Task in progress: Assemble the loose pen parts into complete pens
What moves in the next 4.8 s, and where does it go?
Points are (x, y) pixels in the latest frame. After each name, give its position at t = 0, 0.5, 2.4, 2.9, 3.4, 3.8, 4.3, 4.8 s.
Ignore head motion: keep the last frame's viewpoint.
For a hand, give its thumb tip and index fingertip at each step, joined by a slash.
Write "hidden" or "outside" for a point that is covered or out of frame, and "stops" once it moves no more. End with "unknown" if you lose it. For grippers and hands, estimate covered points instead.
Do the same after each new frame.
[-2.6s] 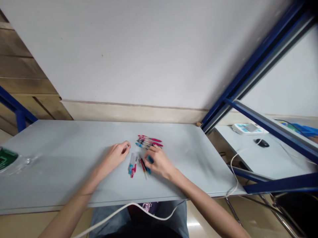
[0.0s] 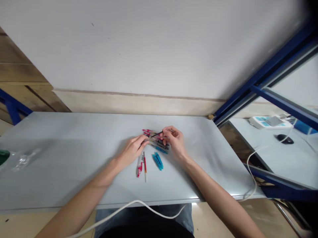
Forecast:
small metal spring: hidden hidden (142, 157) (142, 157) (146, 149) (149, 144) (152, 137) (150, 139)
left hand: (148, 141)/(149, 142) (148, 140)/(148, 140) (147, 141)/(147, 144) (140, 136)/(141, 139) (140, 137)/(141, 139) (141, 138)/(142, 140) (143, 141)/(149, 139) (143, 141)/(149, 140)

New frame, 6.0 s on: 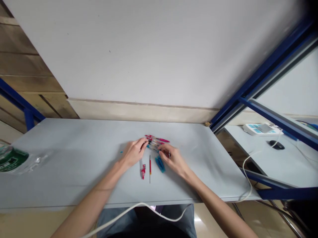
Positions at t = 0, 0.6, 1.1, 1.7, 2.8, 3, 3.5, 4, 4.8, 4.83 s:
clear pen barrel with blue clip: (147, 143) (146, 145) (148, 146) (147, 146) (148, 147) (149, 146) (141, 149) (141, 149) (148, 149) (148, 149)
blue pen grip: (160, 165) (159, 162) (158, 161) (154, 142) (155, 144) (157, 143) (150, 147) (159, 146) (156, 149) (156, 149)
left hand: (147, 143)/(149, 144) (147, 145)/(148, 147) (148, 147)/(151, 147) (148, 146)/(150, 146) (149, 145)/(151, 147) (149, 145)/(151, 146) (150, 149)/(154, 143) (153, 150)/(160, 137) (150, 146)/(151, 147) (150, 146)/(151, 146)
right hand: (160, 151)/(158, 150) (160, 164)/(159, 160) (159, 165)/(157, 160) (159, 138)/(160, 139) (160, 140)/(161, 141) (162, 139)/(162, 140) (155, 146)/(156, 145) (157, 142)/(155, 146) (158, 141)/(162, 155) (158, 141)/(161, 153)

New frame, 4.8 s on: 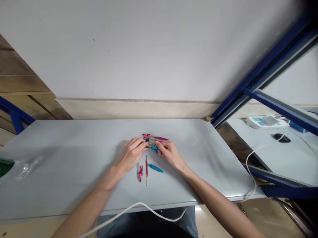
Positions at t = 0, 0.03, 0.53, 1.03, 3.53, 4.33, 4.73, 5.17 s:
clear pen barrel with red clip: (140, 172) (140, 172) (140, 172) (140, 172) (140, 172) (140, 172) (140, 172) (131, 175)
red ink refill: (147, 170) (147, 170) (147, 170) (147, 170) (147, 170) (147, 170) (147, 170) (152, 158)
right hand: (155, 141)/(160, 155) (155, 141)/(159, 154) (153, 145)/(154, 147) (153, 147)/(160, 157) unknown

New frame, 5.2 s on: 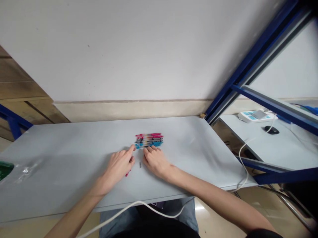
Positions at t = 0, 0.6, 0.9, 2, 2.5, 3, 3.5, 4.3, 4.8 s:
clear pen barrel with red clip: (129, 171) (143, 132) (145, 137) (144, 137) (140, 135) (141, 136) (141, 137) (137, 140) (141, 140)
red ink refill: (148, 154) (154, 138) (151, 134) (148, 136) hidden hidden hidden hidden hidden
small metal spring: (141, 165) (141, 165) (141, 165) (141, 165) (144, 151) (148, 138) (147, 137) hidden hidden
blue pen grip: (150, 163) (150, 163) (150, 163) (150, 163) (150, 163) (150, 163) (150, 163) (149, 159) (154, 134)
left hand: (131, 157)/(135, 151) (136, 139)/(146, 131) (143, 141)/(146, 142) (145, 141)/(148, 140) (138, 137)/(140, 139) (140, 140)/(143, 142) (141, 139)/(144, 142) (142, 141)/(146, 140) (144, 141)/(144, 145)
right hand: (145, 155)/(145, 155) (152, 127)/(153, 133) (156, 127)/(157, 131) (149, 135)/(151, 142) (138, 163)/(138, 160) (150, 138)/(148, 139) (149, 137)/(148, 139) (151, 160)/(150, 161) (155, 133)/(154, 134)

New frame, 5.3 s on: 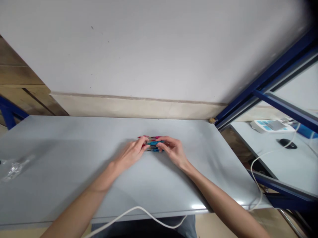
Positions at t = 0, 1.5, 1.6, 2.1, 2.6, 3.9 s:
clear pen barrel with red clip: (145, 143) (149, 146) (149, 149) (149, 149) (149, 146) (145, 155)
blue pen grip: (154, 143) (158, 147) (156, 150) (157, 151) (160, 149) (160, 159)
left hand: (148, 146)/(149, 143) (150, 147)/(155, 143) (151, 149)/(155, 146) (152, 150)/(153, 147) (148, 147)/(148, 147) (151, 155)/(150, 155)
right hand: (159, 143)/(156, 141) (157, 145)/(155, 149) (157, 144)/(159, 155) (157, 145)/(159, 154) (158, 144)/(158, 148) (157, 156)/(157, 155)

